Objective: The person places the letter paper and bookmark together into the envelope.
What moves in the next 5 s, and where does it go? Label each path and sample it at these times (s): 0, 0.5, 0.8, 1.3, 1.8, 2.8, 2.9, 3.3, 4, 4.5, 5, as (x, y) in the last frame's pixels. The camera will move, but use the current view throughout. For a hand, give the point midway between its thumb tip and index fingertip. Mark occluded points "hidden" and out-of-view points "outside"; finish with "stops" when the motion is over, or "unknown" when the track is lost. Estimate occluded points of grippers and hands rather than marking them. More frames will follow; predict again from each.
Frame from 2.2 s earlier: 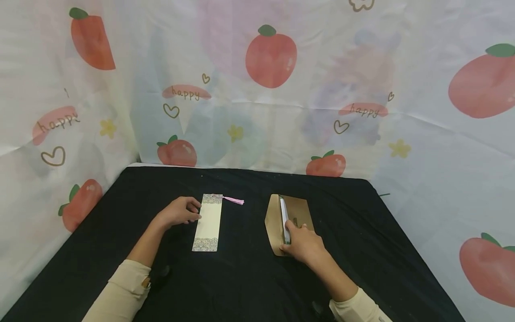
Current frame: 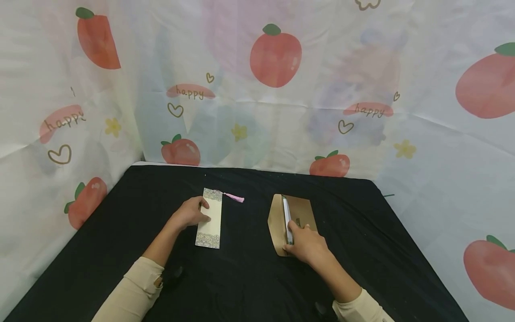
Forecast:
cream bookmark with pink tassel: (210, 217) (209, 215) (211, 213) (208, 212) (208, 210) (216, 207) (217, 207) (219, 206) (227, 203) (233, 204) (239, 206)
left hand: (218, 214) (218, 210) (218, 206) (215, 206) (216, 202) (223, 199) (224, 199) (226, 198) (233, 196) (239, 196) (245, 198)

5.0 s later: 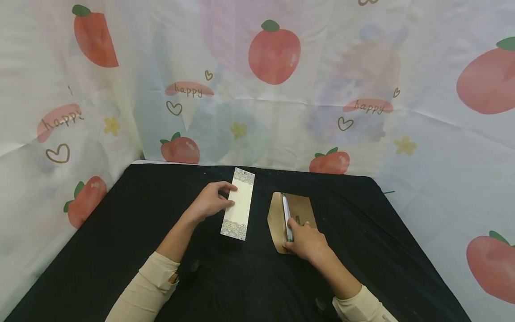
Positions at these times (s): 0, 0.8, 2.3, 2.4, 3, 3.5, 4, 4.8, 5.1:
cream bookmark with pink tassel: (238, 204) (250, 208) (264, 215) (264, 215) (265, 215) (265, 216) (268, 219) stops
left hand: (245, 197) (255, 201) (269, 207) (270, 207) (271, 209) (272, 209) (274, 211) stops

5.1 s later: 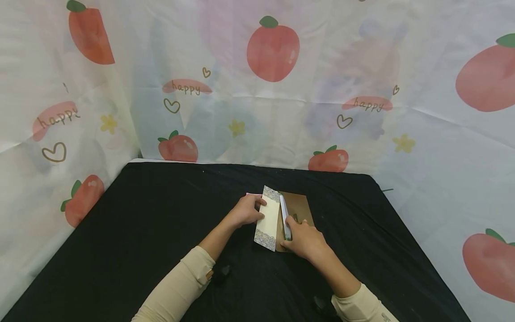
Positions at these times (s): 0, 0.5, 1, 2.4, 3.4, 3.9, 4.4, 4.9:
cream bookmark with pink tassel: (268, 218) (268, 218) (271, 216) (276, 218) (277, 218) stops
left hand: (274, 210) (273, 210) (276, 210) (281, 211) (281, 209) (284, 212) stops

